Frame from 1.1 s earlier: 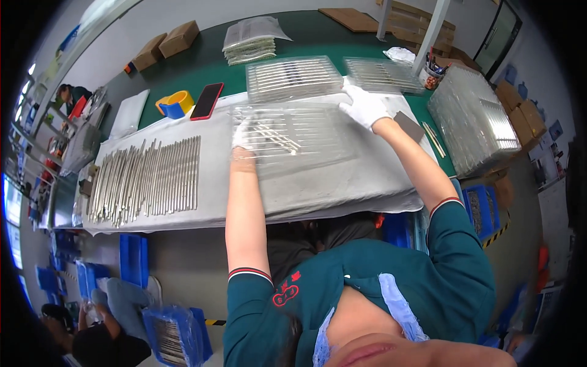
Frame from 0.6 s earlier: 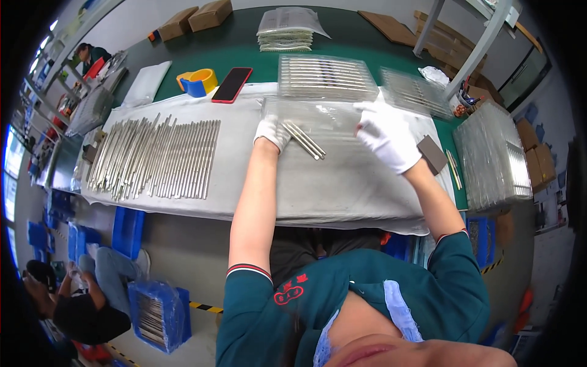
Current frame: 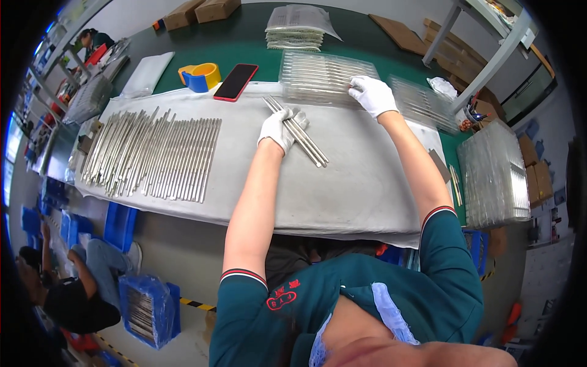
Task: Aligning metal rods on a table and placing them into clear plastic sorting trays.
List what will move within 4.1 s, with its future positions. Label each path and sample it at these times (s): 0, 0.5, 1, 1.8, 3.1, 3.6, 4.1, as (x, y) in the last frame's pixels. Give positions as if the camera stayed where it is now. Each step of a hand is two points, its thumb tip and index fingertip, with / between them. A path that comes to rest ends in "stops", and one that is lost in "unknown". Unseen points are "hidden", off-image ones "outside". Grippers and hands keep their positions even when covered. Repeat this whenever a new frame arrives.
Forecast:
small bunch of metal rods: (296, 131) (296, 131) (297, 130) (301, 111) (333, 73) (331, 78) hidden
left hand: (285, 109)/(291, 109) (284, 110)/(292, 107) (286, 108)/(291, 107) (300, 95)/(310, 95) (284, 107)/(276, 94) stops
right hand: (352, 90)/(354, 86) (355, 89)/(356, 86) (307, 96)/(312, 68) (314, 138)/(306, 142) (356, 84)/(352, 76) (352, 81)/(351, 66) (310, 72)/(307, 60)

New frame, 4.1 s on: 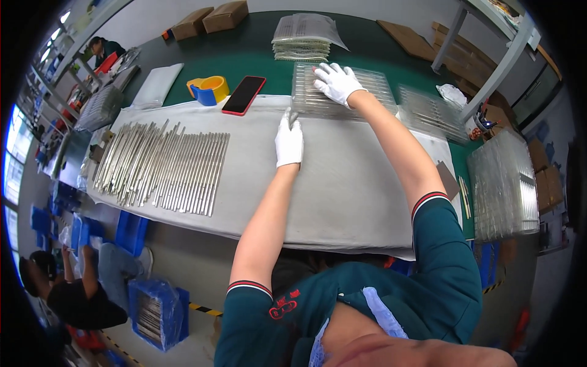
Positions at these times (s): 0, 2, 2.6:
dark gray rectangular pad: (447, 180) (452, 124) (445, 122)
left hand: (296, 120)/(286, 107) (206, 278)/(198, 274) (246, 271)/(236, 263)
right hand: (317, 84)/(314, 71) (435, 121)/(445, 109) (445, 162)/(445, 160)

